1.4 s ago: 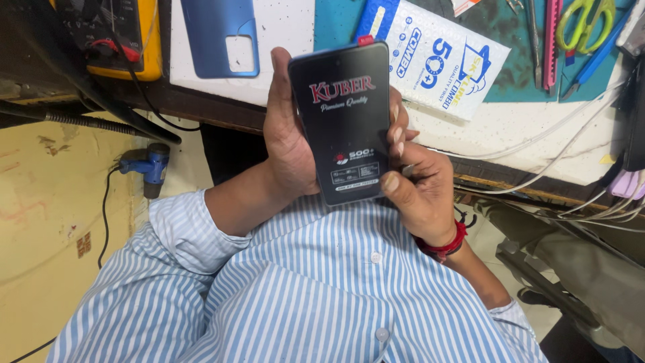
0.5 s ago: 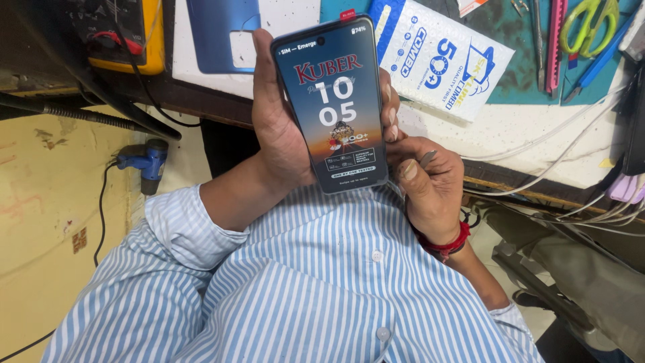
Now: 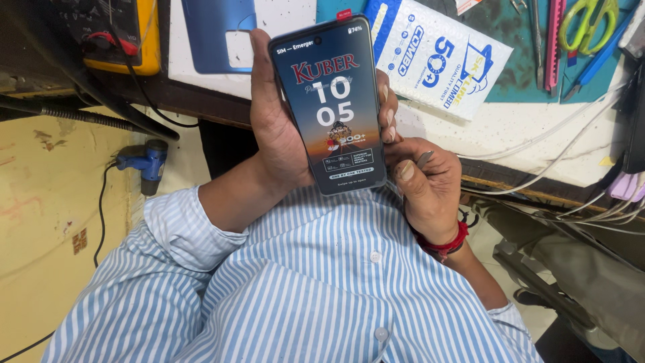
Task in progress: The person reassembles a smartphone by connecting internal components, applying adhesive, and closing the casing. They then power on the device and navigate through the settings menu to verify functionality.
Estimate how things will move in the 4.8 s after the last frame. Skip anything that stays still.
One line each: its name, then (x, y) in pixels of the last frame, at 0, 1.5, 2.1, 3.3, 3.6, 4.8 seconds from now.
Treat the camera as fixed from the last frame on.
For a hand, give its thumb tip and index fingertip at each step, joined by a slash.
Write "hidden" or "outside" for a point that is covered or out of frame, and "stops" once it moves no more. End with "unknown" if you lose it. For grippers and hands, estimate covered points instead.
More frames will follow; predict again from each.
smartphone with printed screen film: (329, 106) (345, 118) (359, 51) outside outside outside
metal tweezers: (422, 161) (428, 204) (515, 78) hidden hidden hidden
left hand: (252, 43)/(366, 74) (281, 70)/(378, 93) outside/(413, 37) outside outside outside
right hand: (405, 169)/(387, 155) (390, 179)/(398, 158) (493, 67)/(501, 53) outside outside outside

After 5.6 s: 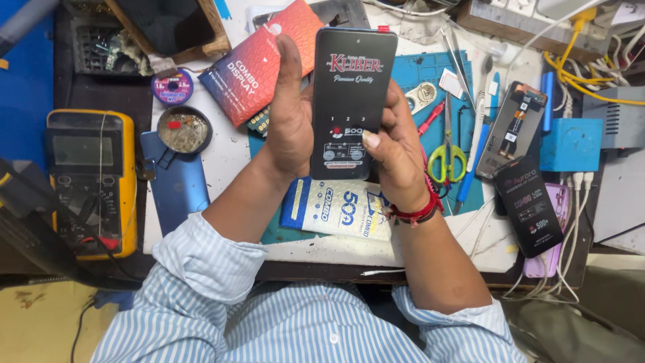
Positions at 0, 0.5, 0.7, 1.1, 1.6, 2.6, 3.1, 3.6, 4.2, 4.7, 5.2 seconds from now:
smartphone with printed screen film: (351, 104) (355, 102) (359, 103) (356, 100) (352, 100) (354, 100) (362, 107) (369, 111) (362, 110) (359, 108) (359, 113)
left hand: (275, 48)/(379, 77) (280, 48)/(379, 78) (291, 51)/(381, 77) (277, 37)/(379, 86) (277, 38)/(378, 88) (278, 45)/(380, 91) (299, 52)/(389, 77) (308, 65)/(394, 92) (299, 60)/(388, 85) (301, 58)/(376, 90) (300, 60)/(387, 91)
right hand: (373, 140)/(369, 71) (369, 146)/(375, 74) (356, 122)/(369, 84) (345, 154)/(369, 73) (361, 164)/(367, 80) (367, 167)/(372, 80) (359, 147)/(442, 69) (372, 152)/(429, 67) (408, 126)/(422, 90) (369, 141)/(382, 88) (398, 129)/(453, 72)

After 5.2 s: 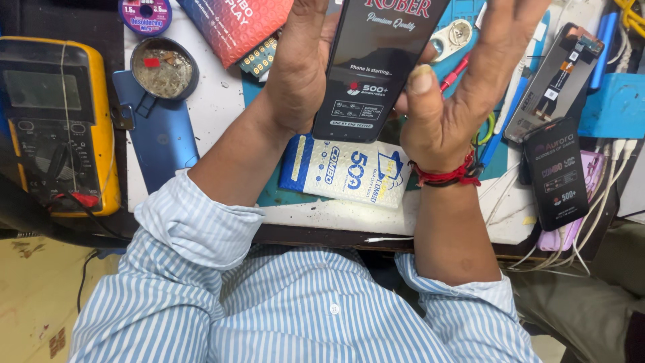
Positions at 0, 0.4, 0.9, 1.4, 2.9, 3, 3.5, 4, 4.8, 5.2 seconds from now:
smartphone with printed screen film: (374, 57) (373, 55) (372, 55) (372, 57) (372, 58) (371, 58) (375, 65) (375, 61) (357, 53) (357, 52)
left hand: outside/(409, 30) outside/(411, 16) outside/(407, 11) outside/(408, 18) outside/(410, 30) outside/(409, 25) outside/(407, 26) outside/(405, 21) outside/(391, 16) outside/(394, 10)
right hand: (419, 79)/(496, 5) (425, 85)/(460, 18) (402, 94)/(459, 9) (425, 98)/(423, 51) (432, 89)/(489, 0) (436, 92)/(476, 13) (433, 77)/outside (430, 96)/(474, 14) (389, 113)/(488, 11) (401, 108)/(489, 18)

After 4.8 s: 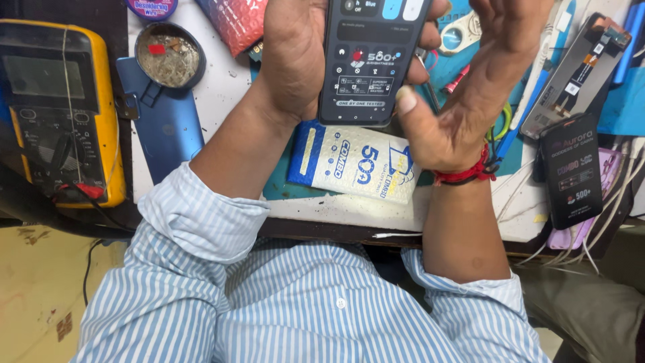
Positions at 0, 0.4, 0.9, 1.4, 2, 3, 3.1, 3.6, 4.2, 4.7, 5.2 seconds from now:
left hand: outside/(408, 2) outside outside/(411, 2) outside/(413, 9) outside/(420, 5) outside outside outside outside/(409, 17) outside/(405, 14) outside/(394, 3)
right hand: (401, 106)/outside (413, 100)/(513, 7) (408, 98)/(509, 8) (412, 96)/(496, 5) (412, 96)/(497, 1) (411, 97)/(478, 19) (411, 96)/(481, 12) (400, 88)/(419, 15) (404, 102)/(428, 28) (373, 137)/(380, 83) (405, 95)/(419, 14)

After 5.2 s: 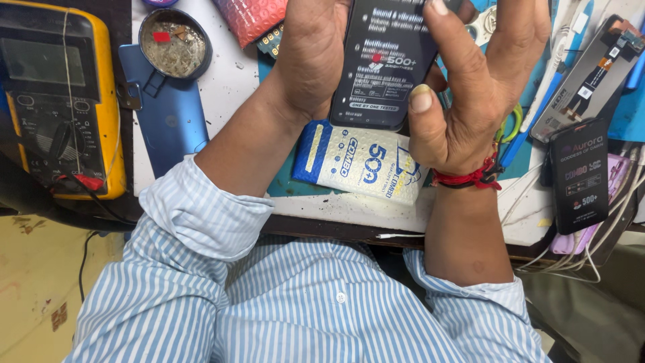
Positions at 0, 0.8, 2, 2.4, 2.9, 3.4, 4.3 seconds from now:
left hand: outside outside outside/(426, 19) outside/(423, 8) outside/(424, 7) outside outside
right hand: (415, 94)/(433, 10) (395, 109)/(395, 48) (413, 101)/(449, 8) (391, 124)/(395, 77) (408, 108)/(425, 38) (396, 133)/(403, 57) (399, 116)/(425, 35)

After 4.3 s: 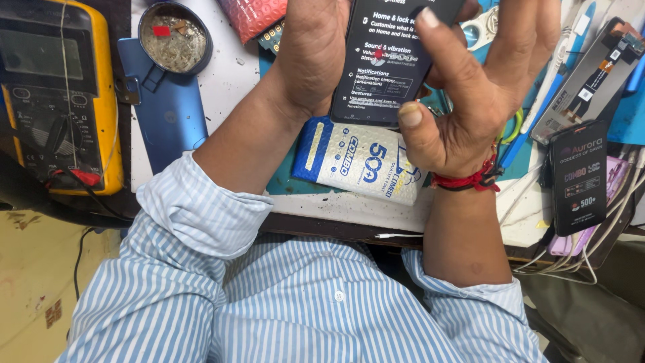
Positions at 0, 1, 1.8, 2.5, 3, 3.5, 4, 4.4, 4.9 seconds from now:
left hand: outside outside/(416, 7) outside/(428, 7) outside/(428, 19) outside/(429, 16) outside outside/(420, 11) outside/(420, 5) outside
right hand: (399, 115)/(426, 34) (369, 161)/(381, 94) (412, 128)/(444, 19) (416, 103)/(444, 9) (408, 119)/(452, 13) (385, 150)/(413, 58) (365, 175)/(385, 93) (408, 139)/(421, 45) (404, 150)/(420, 44)

